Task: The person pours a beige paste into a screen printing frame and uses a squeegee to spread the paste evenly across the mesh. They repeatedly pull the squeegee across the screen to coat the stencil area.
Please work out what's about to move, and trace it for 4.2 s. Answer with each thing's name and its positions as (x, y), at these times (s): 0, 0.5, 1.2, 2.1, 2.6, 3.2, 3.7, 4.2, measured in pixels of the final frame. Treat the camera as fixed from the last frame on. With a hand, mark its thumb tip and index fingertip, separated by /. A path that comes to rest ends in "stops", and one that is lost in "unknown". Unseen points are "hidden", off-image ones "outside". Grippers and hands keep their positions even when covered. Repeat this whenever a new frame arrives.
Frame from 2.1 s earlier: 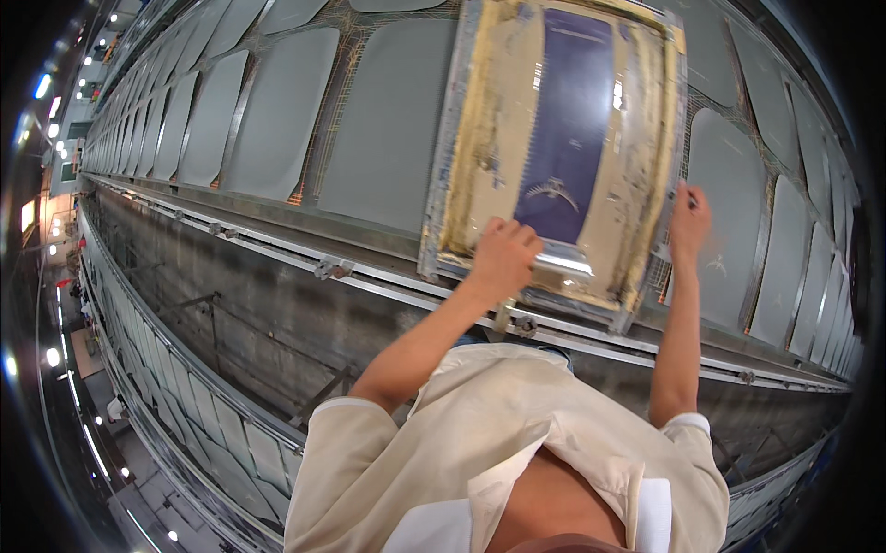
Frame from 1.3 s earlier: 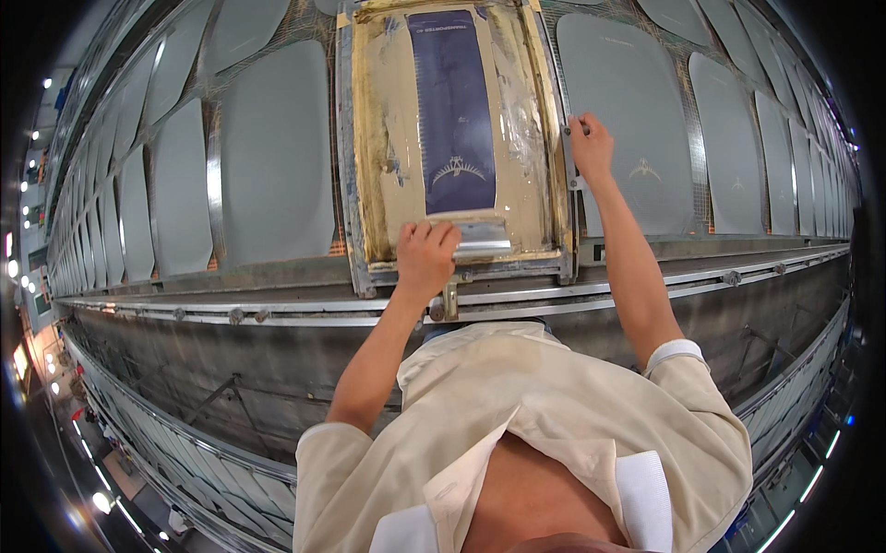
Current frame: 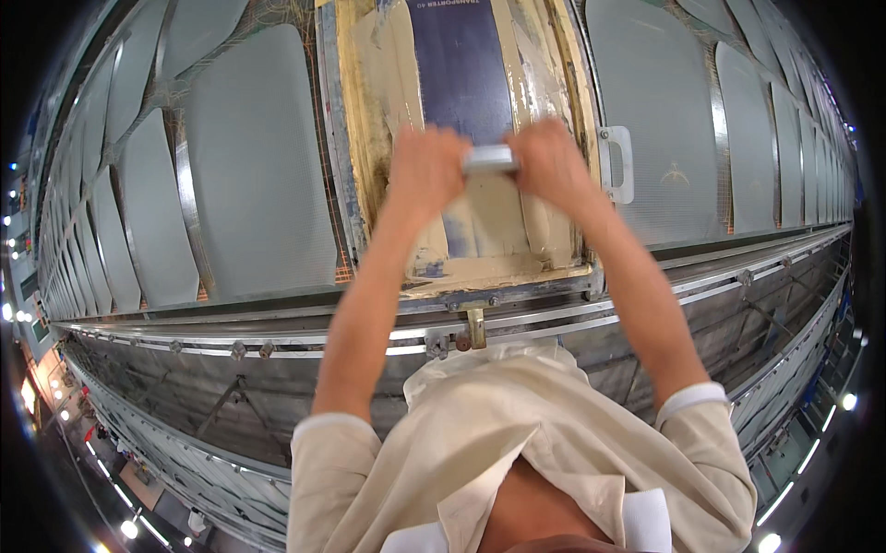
metal screen printing frame with purple stencil: (464, 118) (464, 118) (464, 118) (472, 118) (281, 148) (296, 146) (299, 156) (299, 156)
squeegee with aluminium handle: (485, 159) (466, 79) (456, 17) (489, 252) (286, 274) (267, 236) (238, 38) (258, 126)
left hand: (459, 170)/(462, 158) (440, 91)/(442, 79) (438, 36)/(433, 24) (461, 261)/(470, 246) (281, 286)/(279, 274) (254, 241)/(257, 228) (232, 57)/(232, 44) (248, 143)/(247, 133)
right hand: (504, 165)/(508, 150) (487, 92)/(497, 76) (471, 31)/(481, 19) (624, 114)/(629, 122) (401, 123)/(416, 128) (389, 137)/(403, 142) (243, 45)/(256, 24) (278, 132)/(278, 119)

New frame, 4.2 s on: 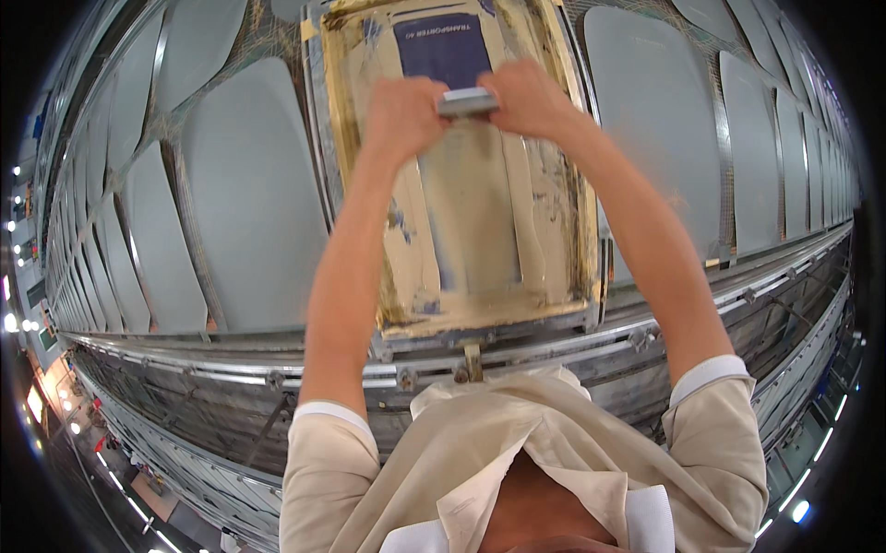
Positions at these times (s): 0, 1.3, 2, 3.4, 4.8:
squeegee with aluminium handle: (464, 102) (450, 48) (472, 285) (483, 290) (504, 312)
left hand: (446, 120)/(445, 107) (436, 67)/(430, 54) (460, 295)/(466, 280) (451, 289)/(470, 277) (471, 312)/(479, 309)
right hand: (491, 116)/(494, 101) (470, 66)/(476, 51) (600, 148)/(610, 147) (633, 139)/(633, 140) (527, 312)/(530, 298)

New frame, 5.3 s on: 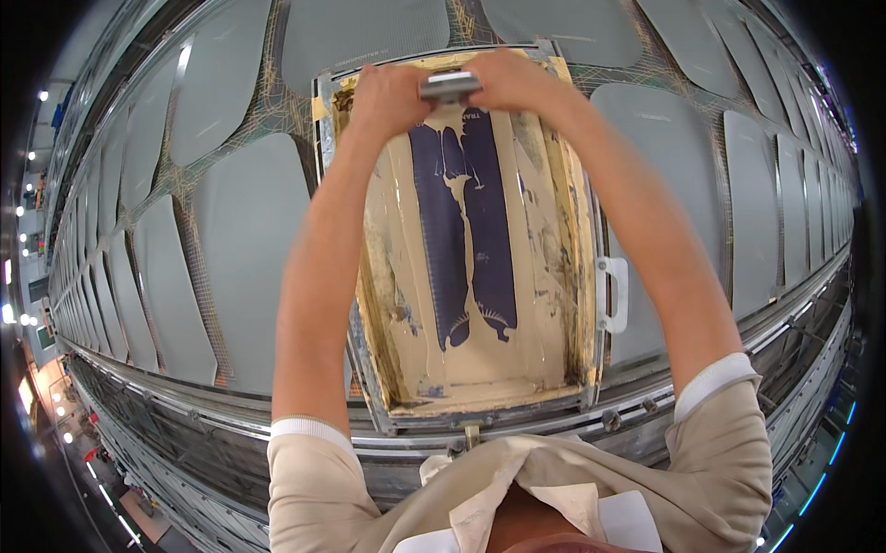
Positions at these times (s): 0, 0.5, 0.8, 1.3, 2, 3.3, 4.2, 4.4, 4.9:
metal screen printing frame with purple stencil: (462, 224) (462, 224) (462, 224) (483, 218) (293, 254) stops
squeegee with aluminium handle: (448, 86) (462, 133) (495, 358) (493, 376) (302, 396) (268, 165) (261, 142) (263, 116) (289, 313)
left hand: (432, 103)/(428, 88) (447, 151)/(445, 142) (467, 362)/(474, 353) (468, 380)/(479, 372) (297, 402)/(293, 397) (261, 186)/(257, 168) (255, 161)/(249, 146) (258, 138)/(256, 120) (283, 319)/(274, 314)
right hand: (472, 105)/(477, 89) (484, 151)/(486, 133) (509, 363)/(512, 345) (621, 226)/(623, 224) (388, 253)/(402, 259) (279, 180)/(282, 159) (277, 155)/(277, 138) (277, 136)/(287, 119) (305, 321)/(302, 312)

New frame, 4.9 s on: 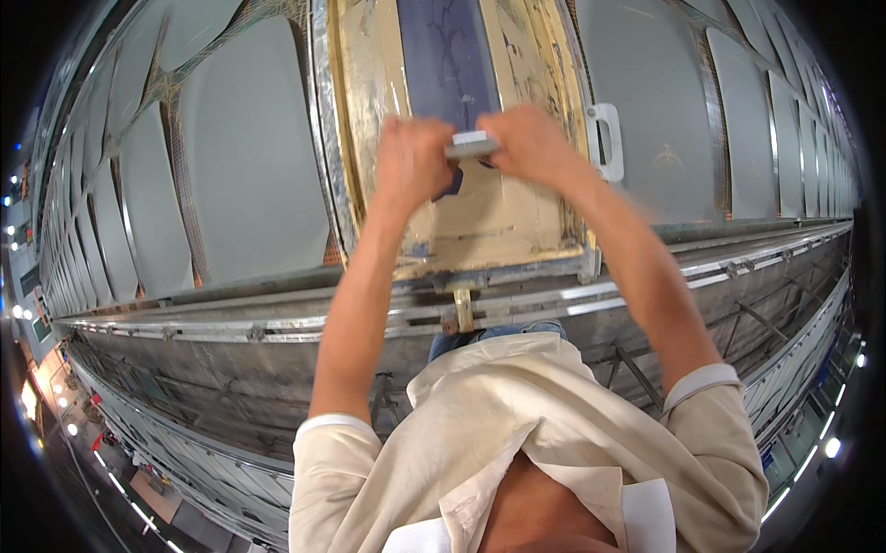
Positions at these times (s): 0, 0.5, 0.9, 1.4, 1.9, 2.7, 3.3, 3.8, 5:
metal screen printing frame with purple stencil: (454, 94) (454, 96) (387, 88) (266, 146) (269, 146) (269, 146) (269, 146) (269, 146) (242, 149)
squeegee with aluminium handle: (468, 144) (476, 218) (391, 225) (272, 296) (243, 160) (245, 98) (243, 154) (240, 23) (249, 273)
left hand: (450, 155)/(446, 144) (449, 228)/(457, 211) (371, 239)/(376, 221) (263, 303)/(264, 291) (229, 169)/(232, 151) (238, 115)/(234, 97) (234, 164)/(233, 155) (235, 42)/(234, 29) (243, 280)/(238, 268)
right hand: (491, 152)/(491, 141) (582, 92)/(589, 101) (526, 78)/(536, 82) (354, 109)/(372, 110) (348, 106)/(367, 95) (259, 109)/(263, 93) (256, 157)/(256, 147) (250, 34)/(256, 22) (318, 98)/(342, 104)

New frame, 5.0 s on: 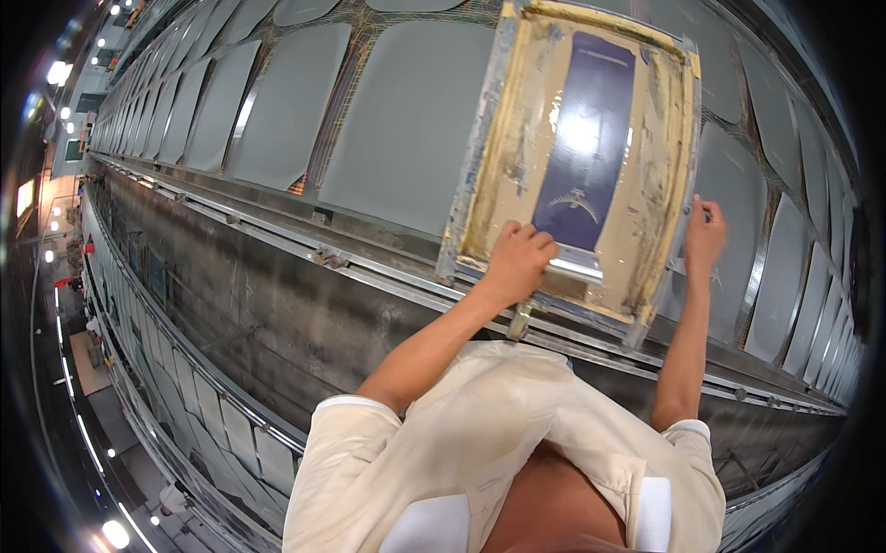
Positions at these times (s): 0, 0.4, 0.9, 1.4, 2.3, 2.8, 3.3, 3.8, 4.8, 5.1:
metal screen printing frame with purple stencil: (581, 155) (424, 119) stops
squeegee with aluminium handle: (559, 265) (381, 201) (384, 204) (448, 23) (423, 185) (343, 165) (374, 120) (399, 94) (454, 14) (448, 37)
left hand: (535, 266)/(551, 254) (370, 207)/(380, 194) (367, 206)/(382, 190) (439, 30)/(441, 24) (415, 173)/(431, 181) (346, 178)/(335, 178) (372, 137)/(360, 136) (391, 105)/(384, 104) (440, 21)/(444, 12) (432, 45)/(437, 35)
right hand: (694, 193)/(694, 204) (528, 134)/(535, 144) (528, 150)/(538, 151) (561, 301)/(568, 297) (572, 290)/(576, 290) (569, 301)/(573, 296) (569, 308)/(573, 304) (572, 316)/(576, 313) (459, 23)/(470, 16) (456, 46)/(464, 39)

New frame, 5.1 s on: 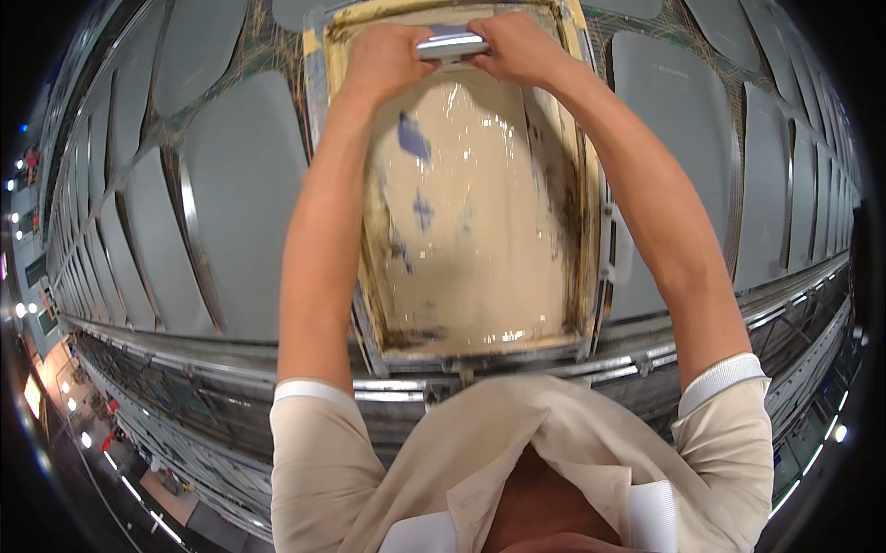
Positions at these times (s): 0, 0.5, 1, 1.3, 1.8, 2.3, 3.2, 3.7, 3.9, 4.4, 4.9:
metal screen printing frame with purple stencil: (468, 173) (468, 173) (468, 173) (468, 173) (468, 173) (478, 156) (308, 184) (307, 195) stops
squeegee with aluminium handle: (451, 46) (484, 305) (461, 43) (448, 8) (484, 303) (484, 312) (311, 346) (259, 142) (250, 96) (258, 90) (309, 324)
left hand: (432, 65)/(431, 46) (463, 312)/(470, 303) (440, 60)/(438, 43) (431, 28)/(430, 13) (459, 308)/(470, 297) (460, 315)/(473, 304) (301, 351)/(302, 344) (248, 157)/(249, 143) (243, 110)/(240, 102) (249, 111)/(248, 95) (294, 327)/(297, 322)
right hand: (471, 58)/(479, 43) (508, 306)/(507, 298) (484, 59)/(488, 41) (468, 25)/(471, 12) (502, 308)/(505, 288) (625, 168)/(630, 165) (408, 180)/(423, 180) (372, 160)/(392, 142) (247, 98)/(260, 54) (271, 97)/(277, 81) (328, 323)/(319, 316)

